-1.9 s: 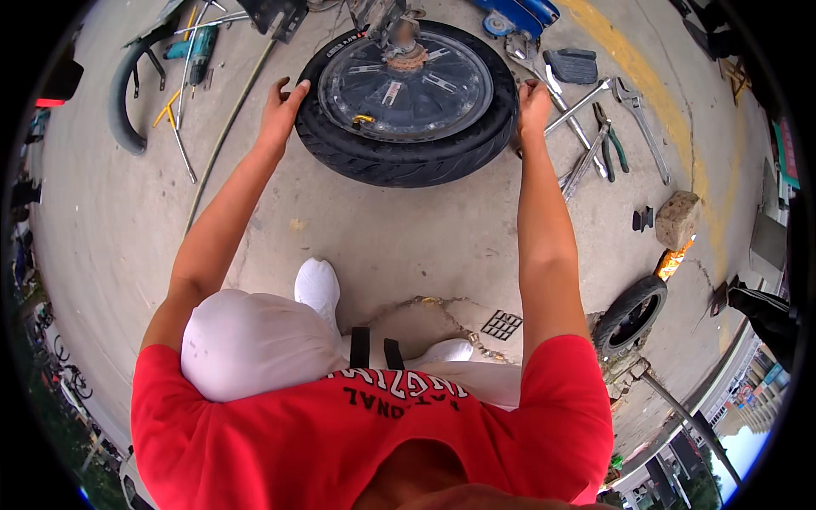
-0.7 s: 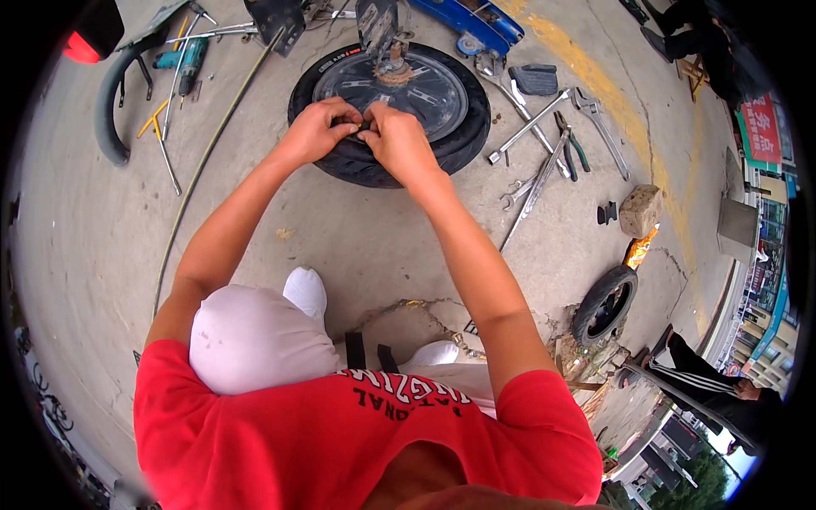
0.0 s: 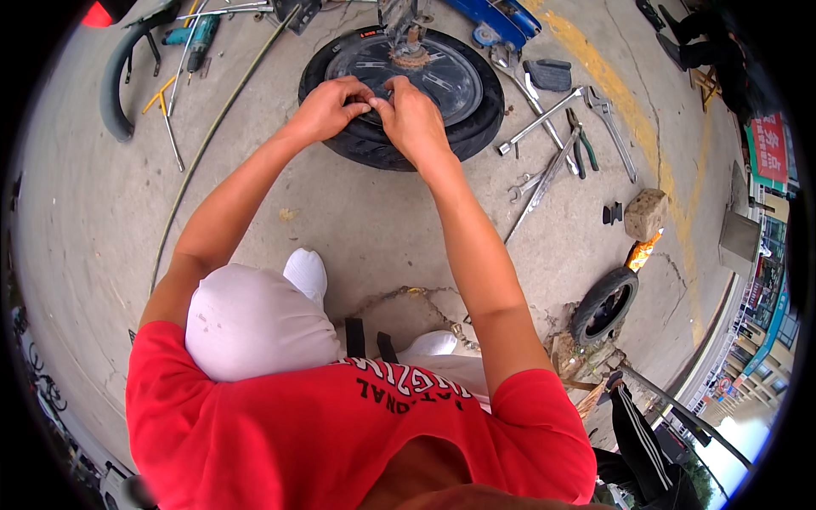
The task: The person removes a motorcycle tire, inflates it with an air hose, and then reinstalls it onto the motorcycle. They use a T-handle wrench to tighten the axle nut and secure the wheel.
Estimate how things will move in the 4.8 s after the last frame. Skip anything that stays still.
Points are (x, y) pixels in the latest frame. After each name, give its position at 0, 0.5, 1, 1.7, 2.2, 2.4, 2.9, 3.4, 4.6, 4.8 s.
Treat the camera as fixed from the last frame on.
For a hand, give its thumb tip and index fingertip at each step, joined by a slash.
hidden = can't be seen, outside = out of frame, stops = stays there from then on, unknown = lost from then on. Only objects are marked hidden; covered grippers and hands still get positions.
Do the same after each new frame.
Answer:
black scooter wheel with hub motor: (402, 94) (402, 94) (414, 95) (414, 97) (408, 95) (400, 93) (402, 94) (402, 96) (441, 98) (442, 103)
left hand: (366, 107)/(368, 100) (362, 108)/(362, 99) (356, 105)/(359, 99) (353, 103)/(355, 97) (357, 106)/(358, 99) (360, 107)/(363, 97) (351, 89)/(344, 73) (323, 75)/(317, 75) (351, 124)/(334, 61) (367, 132)/(346, 74)
right hand: (375, 105)/(391, 91) (373, 102)/(392, 87) (369, 107)/(382, 100) (371, 109)/(376, 100) (375, 107)/(377, 105) (374, 105)/(382, 104) (400, 90)/(409, 92) (495, 98)/(486, 92) (557, 61)/(524, 62) (565, 69)/(532, 66)

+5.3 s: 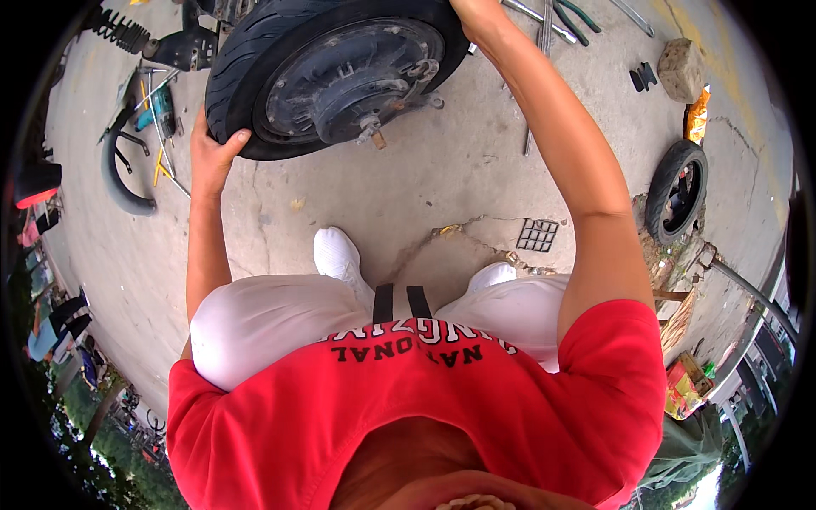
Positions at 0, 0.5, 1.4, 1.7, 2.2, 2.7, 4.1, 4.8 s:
black scooter wheel with hub motor: (335, 74) (309, 88) (289, 103) (266, 118) (281, 113) (291, 109) (281, 145) (276, 130)
left hand: (251, 128)/(227, 94) (224, 129)/(212, 116) (277, 145)/(280, 148) (329, 172)/(343, 198) (360, 153)/(365, 168) (277, 137)/(277, 138) (279, 197)/(280, 183) (268, 182)/(269, 178)
right hand: outside (345, 71)/(363, 23) (263, 72)/(311, 22) (263, 83)/(312, 25) (260, 116)/(298, 47) (261, 102)/(303, 39) (284, 57)/(300, 72) (298, 63)/(304, 69)

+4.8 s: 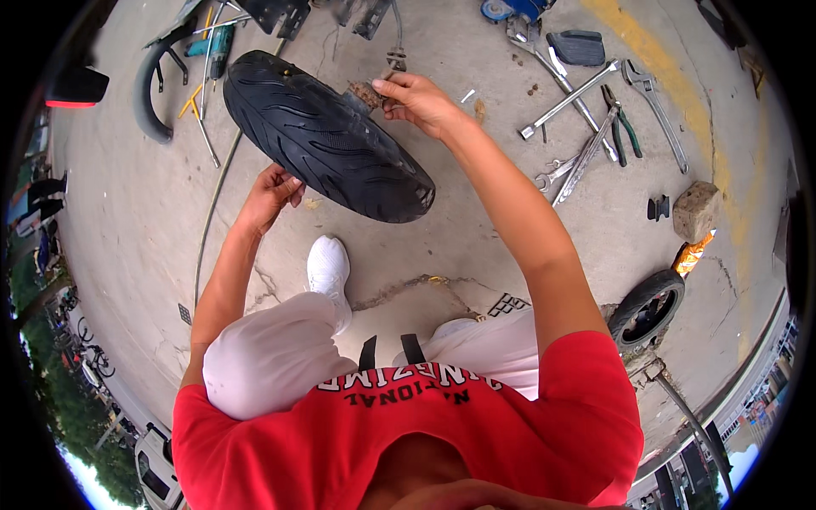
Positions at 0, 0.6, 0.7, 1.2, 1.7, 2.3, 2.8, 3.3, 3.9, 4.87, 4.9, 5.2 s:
black scooter wheel with hub motor: (329, 136) (330, 115) (331, 112) (326, 99) (323, 66) (321, 69) (320, 71) (284, 82) (283, 77) (306, 71) (305, 70) (317, 67)
left hand: (299, 178)/(301, 175) (293, 151)/(297, 161) (295, 146)/(296, 159) (281, 109)/(285, 122) (287, 60)/(288, 69) (298, 52)/(325, 57) (296, 58)/(316, 63) (271, 49)/(294, 49) (259, 47)/(283, 44) (276, 61)/(300, 61) (276, 60)/(300, 60) (285, 63)/(299, 64)
right hand: (376, 83)/(378, 91) (381, 63)/(379, 79) (382, 61)/(381, 78) (396, 64)/(392, 79) (392, 61)/(382, 74) (395, 50)/(389, 66) (394, 56)/(391, 72) (372, 54)/(369, 67) (372, 55)/(367, 68) (367, 61)/(370, 72) (365, 60)/(370, 71) (372, 64)/(372, 70)

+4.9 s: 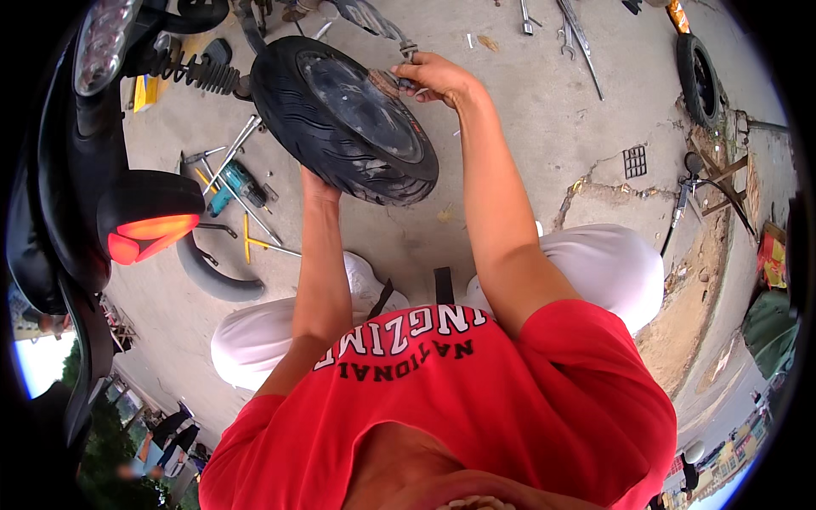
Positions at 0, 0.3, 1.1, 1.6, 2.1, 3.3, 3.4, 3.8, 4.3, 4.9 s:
black scooter wheel with hub motor: (344, 120) (350, 112) (373, 106) (399, 73) (406, 68) (415, 68) (417, 69) (400, 74) (382, 69) (376, 84)
left hand: (309, 136)/(327, 123) (317, 136)/(329, 127) (333, 124)/(341, 115) (336, 117)/(351, 123) (343, 115)/(356, 119) (346, 100)/(360, 107) (345, 99)/(358, 105) (323, 86)/(339, 88) (312, 79)/(334, 81) (308, 82)/(325, 84)
right hand: (388, 69)/(396, 77) (395, 69)/(396, 75) (408, 49)/(416, 63) (438, 33)/(427, 42) (452, 30)/(438, 38) (446, 21)/(432, 31) (444, 24)/(434, 34) (444, 24)/(444, 35) (429, 20)/(431, 36) (412, 12)/(412, 31)

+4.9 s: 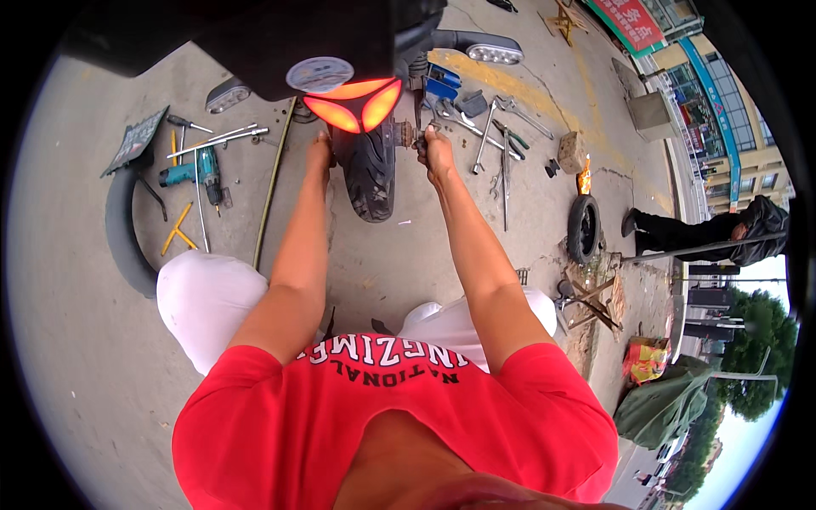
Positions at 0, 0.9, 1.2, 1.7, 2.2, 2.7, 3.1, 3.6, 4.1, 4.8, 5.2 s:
black scooter wheel with hub motor: (369, 159) (346, 134) (342, 134) (346, 130) stops
left hand: (319, 128)/(328, 138) (309, 126)/(313, 124) (309, 122)/(315, 119) (313, 143)/(324, 135) (409, 164)/(399, 154) (414, 157)/(391, 133) (415, 151)/(398, 129) (410, 162)/(391, 136) (416, 158)/(394, 133) (412, 153)/(395, 129) (415, 148)/(400, 125)
right hand: (427, 125)/(418, 137) (413, 119)/(408, 136) (412, 117)/(406, 134) (411, 119)/(404, 136) (405, 114)/(396, 132) (407, 116)/(399, 133) (409, 118)/(400, 134) (409, 120)/(401, 123) (409, 119)/(401, 125) (407, 117)/(398, 121) (406, 115)/(397, 111)

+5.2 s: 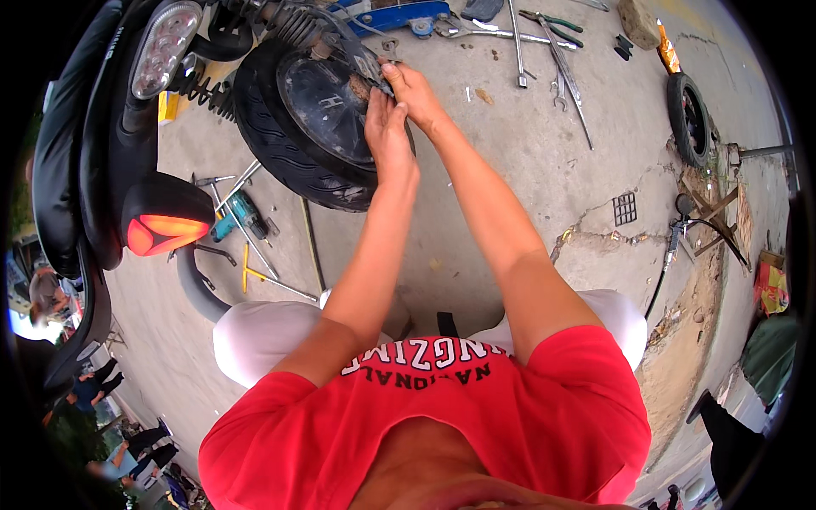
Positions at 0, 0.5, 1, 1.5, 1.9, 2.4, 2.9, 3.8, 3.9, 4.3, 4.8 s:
black scooter wheel with hub motor: (315, 121) (314, 120) (315, 120) (329, 118) (371, 127) (377, 88) (378, 84) (385, 73) (388, 74) (373, 84) (380, 79)
left hand: (401, 105)/(378, 85) (399, 101)/(385, 88) (399, 102)/(386, 88) (413, 120)/(391, 106) (464, 202)/(466, 214) (327, 140)/(342, 135) (324, 126)/(336, 120) (337, 122)/(339, 121) (341, 123)/(341, 124) (326, 128)/(335, 125) (322, 124)/(331, 120)
right hand: (379, 68)/(376, 67) (384, 65)/(379, 72) (385, 66)/(379, 63) (389, 56)/(376, 58) (396, 47)/(381, 50) (411, 44)/(400, 45) (408, 44)/(398, 39) (439, 31)/(421, 33) (438, 32)/(420, 34) unknown

